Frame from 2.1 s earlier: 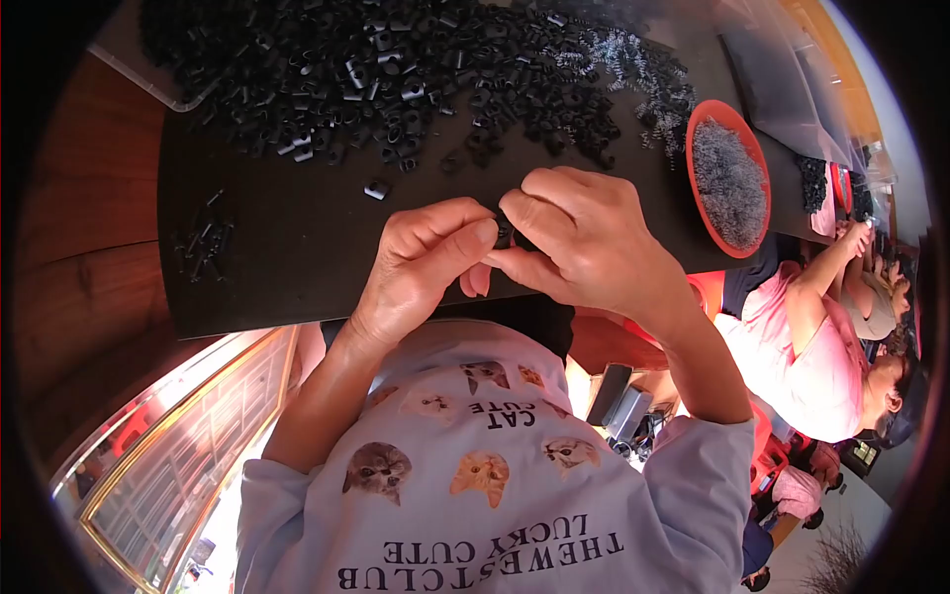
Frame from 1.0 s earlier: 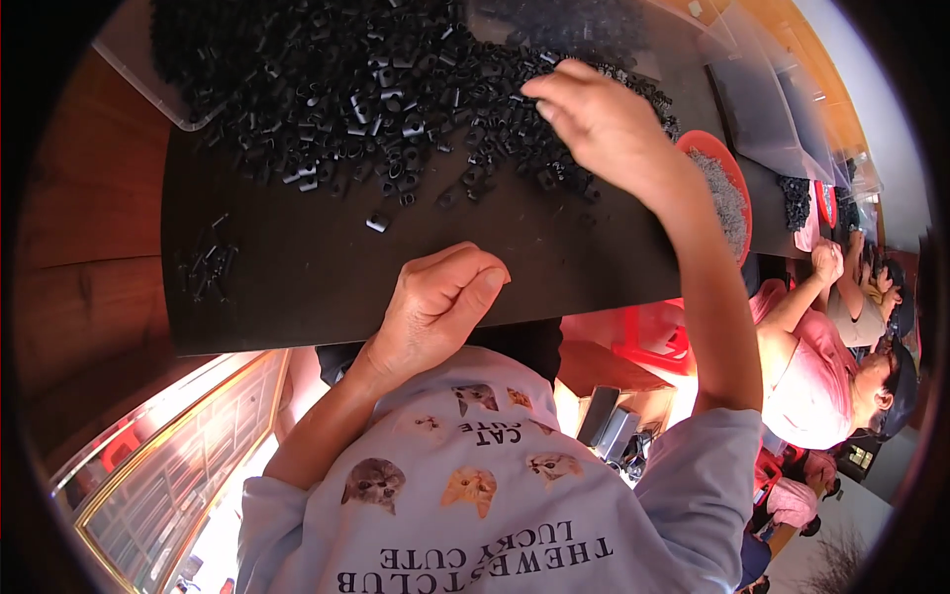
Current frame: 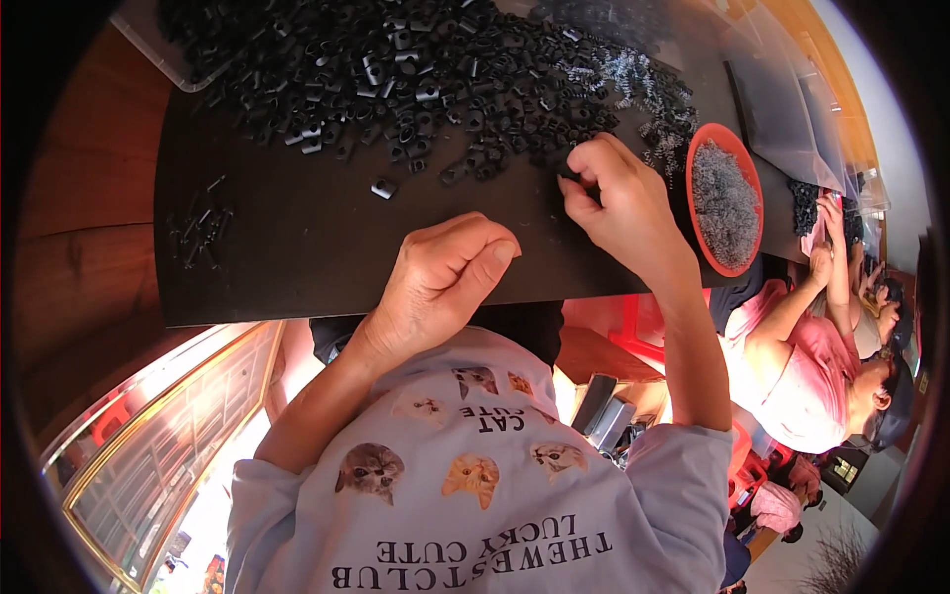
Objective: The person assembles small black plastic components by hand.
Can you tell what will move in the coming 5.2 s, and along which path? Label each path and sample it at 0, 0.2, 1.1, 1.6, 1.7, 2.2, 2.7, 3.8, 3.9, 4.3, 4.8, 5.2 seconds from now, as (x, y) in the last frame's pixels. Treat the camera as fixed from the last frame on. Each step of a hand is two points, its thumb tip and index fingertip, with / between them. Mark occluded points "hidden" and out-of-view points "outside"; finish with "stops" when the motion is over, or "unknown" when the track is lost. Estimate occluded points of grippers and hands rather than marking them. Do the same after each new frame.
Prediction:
black plastic cord lock housing: (567, 171) (563, 198) (499, 234) (500, 247) (500, 250) (496, 247) (492, 243) (474, 221) (470, 221) (483, 238) (500, 243) (498, 231)
left hand: (509, 245)/(511, 253) (506, 238)/(512, 243) (488, 208)/(488, 255) (501, 224)/(485, 272) (499, 226)/(485, 272) (494, 224)/(488, 268) (480, 212)/(485, 259) (448, 188)/(477, 240) (442, 191)/(474, 242) (459, 206)/(473, 264) (488, 227)/(491, 257) (484, 223)/(492, 250)
right hand: (572, 180)/(584, 170) (559, 209)/(580, 197) (621, 170)/(622, 161) (596, 148)/(598, 141) (587, 153)/(593, 148) (595, 156)/(595, 142) (588, 154)/(590, 145) (499, 226)/(503, 221) (484, 237)/(499, 235) (477, 252)/(487, 231) (545, 211)/(549, 198) (579, 136)/(584, 130)

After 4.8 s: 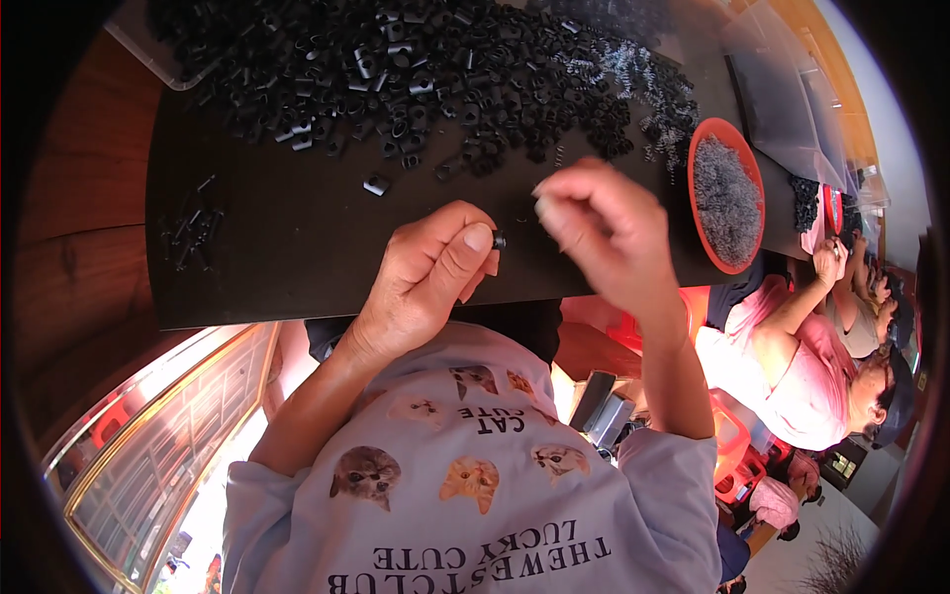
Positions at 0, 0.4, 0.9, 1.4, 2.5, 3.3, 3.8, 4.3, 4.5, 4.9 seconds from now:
black plastic cord lock housing: (499, 241) (496, 228) (497, 225) (477, 216) (491, 217) (491, 203) (496, 218) (492, 235) (529, 200) hidden
black plastic plunger: hidden (576, 124) (580, 113) (506, 186) (498, 215) hidden hidden hidden hidden hidden
left hand: (486, 223)/(489, 255) (482, 220)/(491, 248) (482, 217)/(491, 242) (448, 193)/(474, 233) (478, 203)/(493, 231) (466, 186)/(489, 219) (484, 215)/(501, 240) (480, 219)/(488, 254) (483, 221)/(496, 253) (496, 224)/(506, 245)
right hand: (546, 207)/(550, 193) (580, 130)/(586, 123) (574, 118)/(588, 107) (517, 191)/(508, 180) (510, 214)/(509, 214) (475, 233)/(509, 179) (494, 237)/(503, 201) (492, 249)/(500, 218) (537, 194)/(553, 159) outside

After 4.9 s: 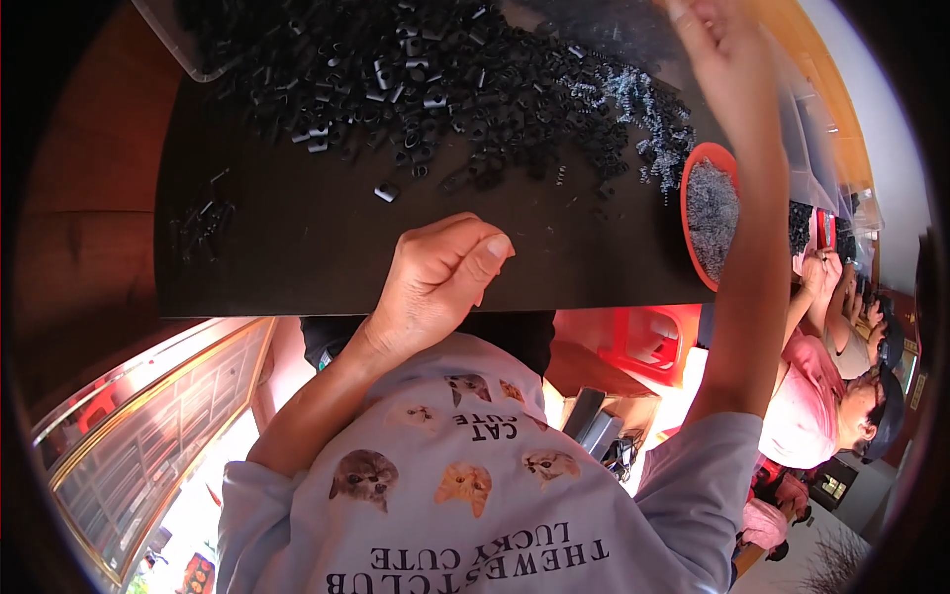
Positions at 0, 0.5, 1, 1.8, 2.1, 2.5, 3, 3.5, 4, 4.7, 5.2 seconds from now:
black plastic cord lock housing: hidden hidden hidden (496, 159) (510, 186) (482, 223) (505, 235) (508, 247) (515, 255) (496, 241) (494, 240)
small metal spring: hidden hidden hidden hidden hidden hidden hidden (573, 191) (514, 239) stops
left hand: (497, 235)/(504, 257) (512, 252)/(510, 262) (513, 256)/(506, 264) (515, 255)/(511, 262) (498, 232)/(507, 241) (481, 225)/(486, 251) (506, 245)/(501, 251) (505, 252)/(501, 259) (508, 262)/(501, 262) (490, 244)/(492, 258) (491, 244)/(493, 258)
right hand: (662, 8)/outside (568, 144)/(540, 114) (507, 181)/(507, 164) (517, 170)/(512, 153) (513, 198)/(511, 178) (537, 230)/(536, 207) (584, 186)/(592, 170) (578, 207)/(572, 181) (530, 244)/(525, 235) (539, 253)/(531, 214) (563, 173)/(570, 165)

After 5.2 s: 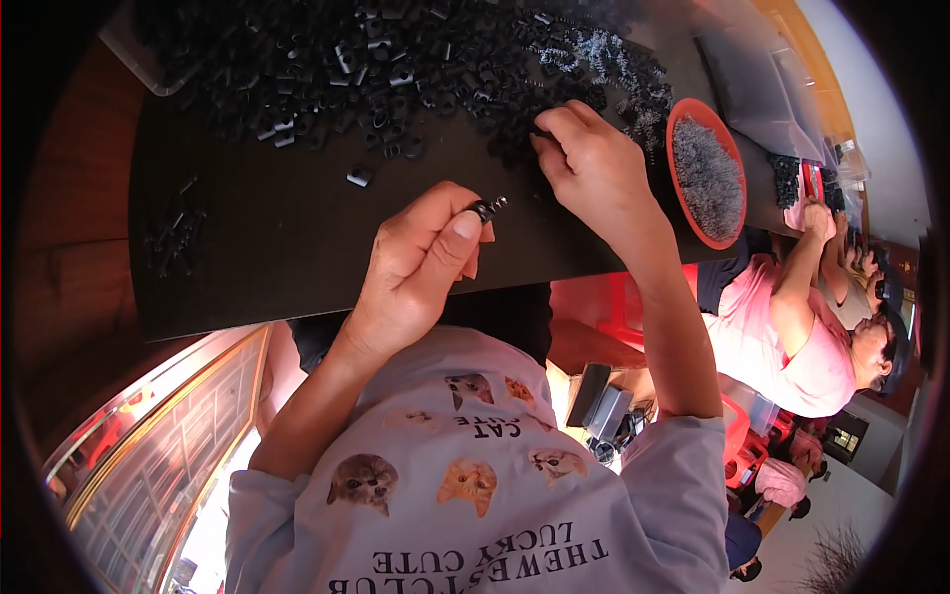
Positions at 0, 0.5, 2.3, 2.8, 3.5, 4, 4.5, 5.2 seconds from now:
black plastic cord lock housing: (481, 211) (469, 206) (488, 214) (494, 223) (473, 191) (505, 218) hidden hidden
black plastic plunger: (539, 132) (500, 193) (501, 206) (499, 216) hidden hidden hidden hidden
left hand: (478, 215)/(482, 231) (449, 205)/(482, 218) (475, 219)/(492, 230) (484, 222)/(489, 244) (465, 196)/(477, 219) (466, 199)/(490, 230) (487, 220)/(488, 251) (504, 234)/(499, 249)
right hand: (544, 139)/(550, 131) (512, 212)/(507, 192) (512, 198)/(494, 188) (512, 214)/(505, 214) (479, 207)/(495, 194) (501, 225)/(542, 209) outside (506, 104)/(500, 88)

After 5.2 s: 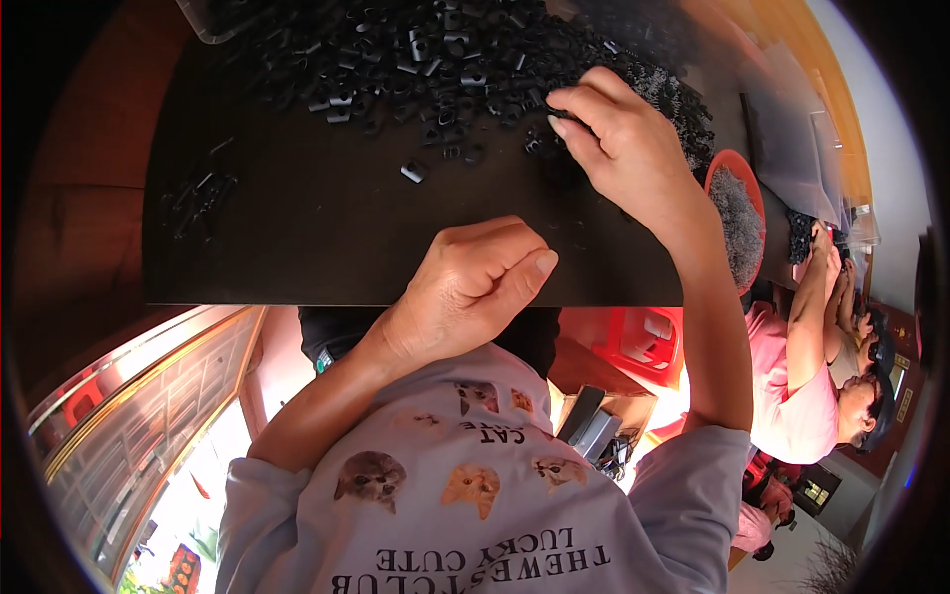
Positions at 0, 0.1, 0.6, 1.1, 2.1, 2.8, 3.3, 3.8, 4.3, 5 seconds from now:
black plastic cord lock housing: hidden hidden (519, 113) (527, 230) (528, 226) (530, 233) (530, 229) (531, 233) stops
small metal spring: hidden hidden hidden hidden hidden (635, 87) (626, 96) (534, 212) hidden hidden
left hand: (549, 257)/(537, 269) (546, 257)/(535, 269) (543, 250)/(533, 265) (522, 216)/(528, 230) (531, 234)/(519, 257) (526, 242)/(515, 258) (524, 237)/(524, 251) (529, 239)/(538, 237) (525, 236)/(528, 253) (528, 242)/(522, 260)
right hand: (562, 126)/(559, 109) (539, 124)/(541, 116) (534, 123)/(540, 117) (525, 242)/(533, 206) (666, 133)/(651, 106) (649, 93)/(646, 92) (634, 112)/(625, 86) (545, 216)/(534, 199) (587, 238)/(577, 200) (582, 189)/(589, 178)

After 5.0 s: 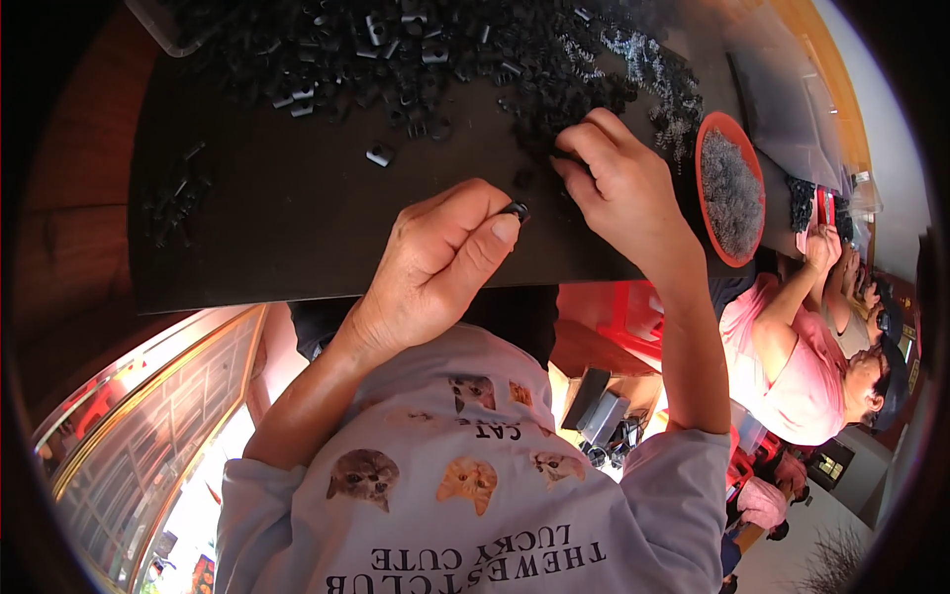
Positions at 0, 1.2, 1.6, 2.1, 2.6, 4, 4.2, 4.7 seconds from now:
black plastic cord lock housing: (515, 212) (518, 220) (523, 224) (517, 208) (520, 209) (520, 201) (545, 183) (609, 140)
black plastic plunger: (560, 154) (539, 204) (530, 216) (521, 201) (524, 202) hidden hidden hidden
left hand: (506, 218)/(503, 238) (512, 225)/(508, 247) (520, 232)/(505, 253) (513, 220)/(505, 235) (512, 219)/(513, 227) (506, 204)/(516, 234) (501, 208)/(510, 234) (511, 212)/(521, 233)
right hand: (566, 163)/(571, 150) (558, 204)/(546, 190) (547, 213)/(542, 216) (535, 205)/(534, 202) (538, 206)/(533, 195) (517, 223)/(532, 189) (514, 222)/(522, 200) (596, 154)/(622, 114)

